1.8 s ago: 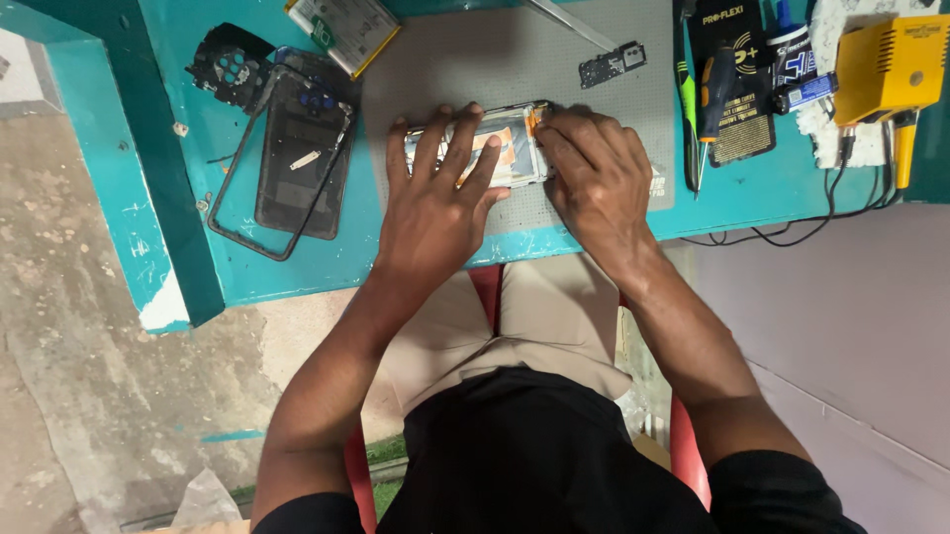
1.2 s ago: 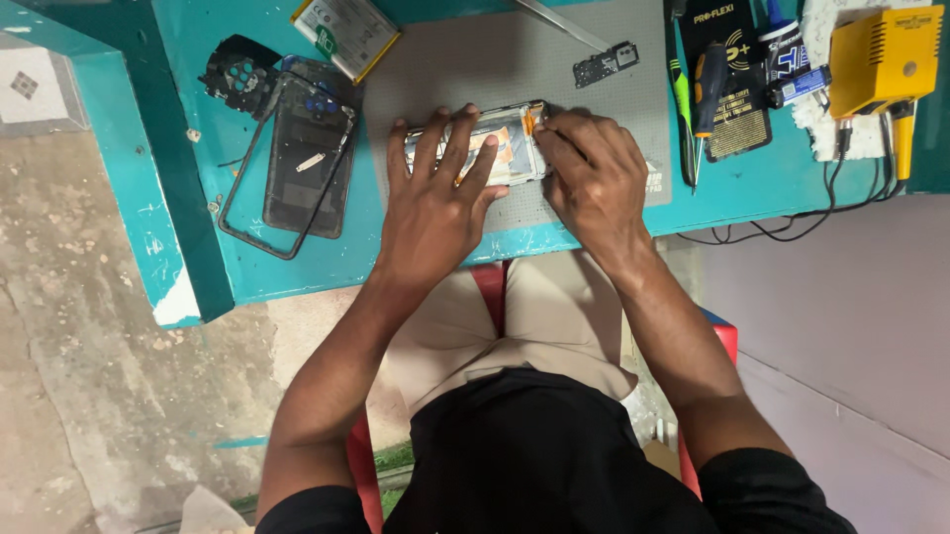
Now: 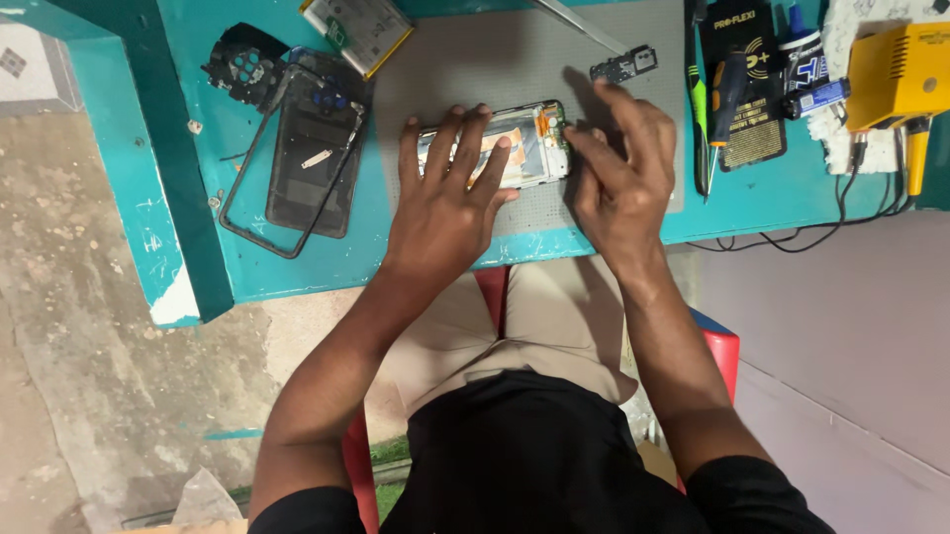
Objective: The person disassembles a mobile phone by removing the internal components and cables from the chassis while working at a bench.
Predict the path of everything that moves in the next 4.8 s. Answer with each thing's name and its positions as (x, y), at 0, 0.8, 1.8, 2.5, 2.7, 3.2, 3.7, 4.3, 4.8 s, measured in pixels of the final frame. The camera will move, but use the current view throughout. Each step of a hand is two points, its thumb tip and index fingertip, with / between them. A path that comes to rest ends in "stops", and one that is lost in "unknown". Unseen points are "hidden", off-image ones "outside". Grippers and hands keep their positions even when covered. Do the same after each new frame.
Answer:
right hand: (588, 142)/(568, 128) (567, 152)/(550, 127) (559, 149)/(544, 131) (553, 144)/(542, 134) (551, 145)/(544, 137) (565, 151)/(550, 136) (568, 158)/(549, 132) (589, 157)/(564, 132) (570, 151)/(547, 126)

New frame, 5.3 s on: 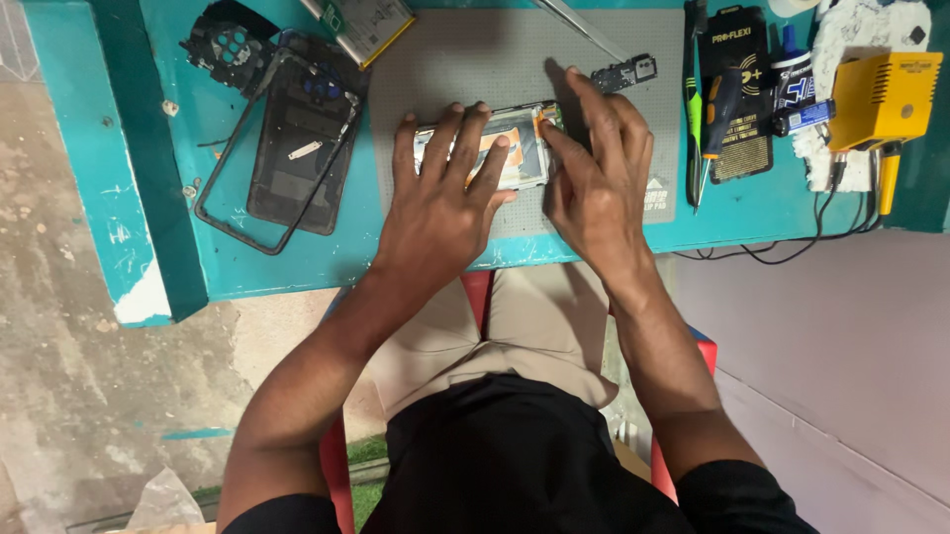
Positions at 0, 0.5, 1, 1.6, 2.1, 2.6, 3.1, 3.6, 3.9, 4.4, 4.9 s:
right hand: (567, 163)/(546, 128) (674, 22)/outside (591, 105)/(563, 90) (566, 119)/(563, 100) (566, 101)/(570, 90) (571, 93)/(572, 82) (575, 90)/(574, 76) (566, 91)/(572, 79) (569, 88)/(572, 79) (582, 76)/(570, 75) (569, 82)/(567, 76)

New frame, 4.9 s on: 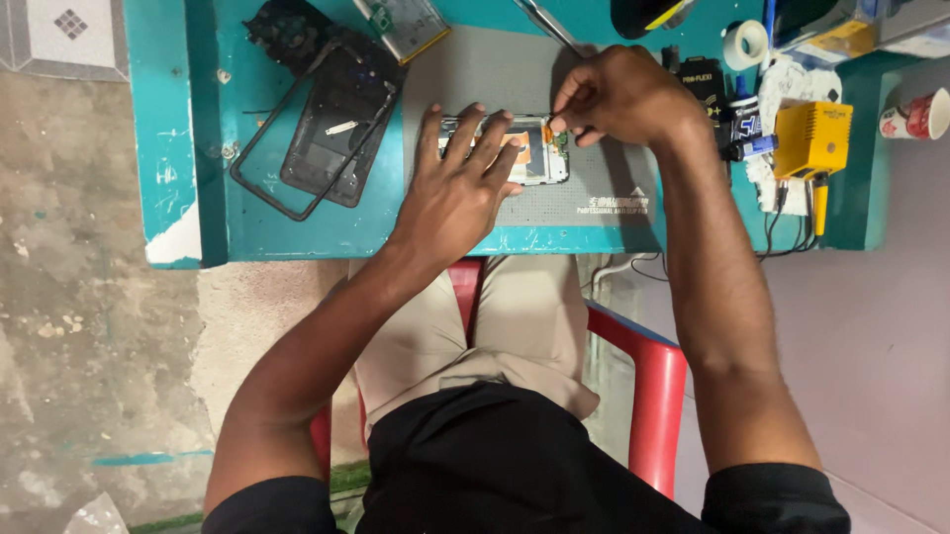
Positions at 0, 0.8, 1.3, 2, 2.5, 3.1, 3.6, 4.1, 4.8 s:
opened phone chassis with orange flex cables: (502, 150) (502, 150) (502, 150) (502, 150) (509, 147) (515, 156) (521, 155) (519, 141) (507, 126)
left hand: (520, 187)/(512, 142) (515, 188)/(506, 145) (518, 192)/(509, 144) (502, 210)/(481, 108) (472, 199)/(481, 95) (482, 205)/(484, 95) (482, 198)/(478, 92) (491, 189)/(458, 75) (502, 158)/(482, 123)
right hand: (564, 114)/(561, 110) (563, 108)/(556, 111) (558, 120)/(550, 113) (562, 126)/(562, 102) (547, 194)/(584, 82) (547, 204)/(597, 125) (550, 205)/(614, 145) (540, 213)/(602, 144) (518, 228)/(543, 131)

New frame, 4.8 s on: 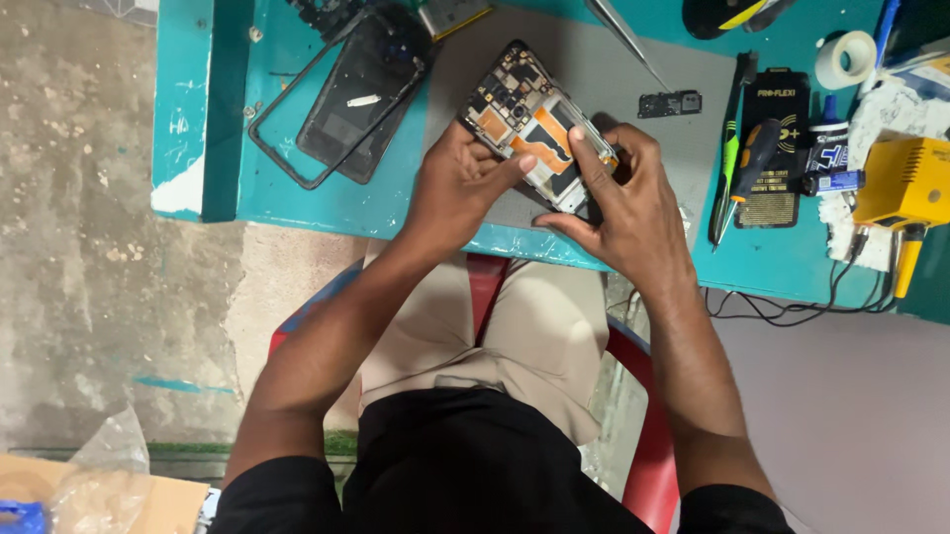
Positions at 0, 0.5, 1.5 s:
right hand: (537, 235)/(571, 135) (530, 216)/(542, 128) (551, 125)/(559, 111)

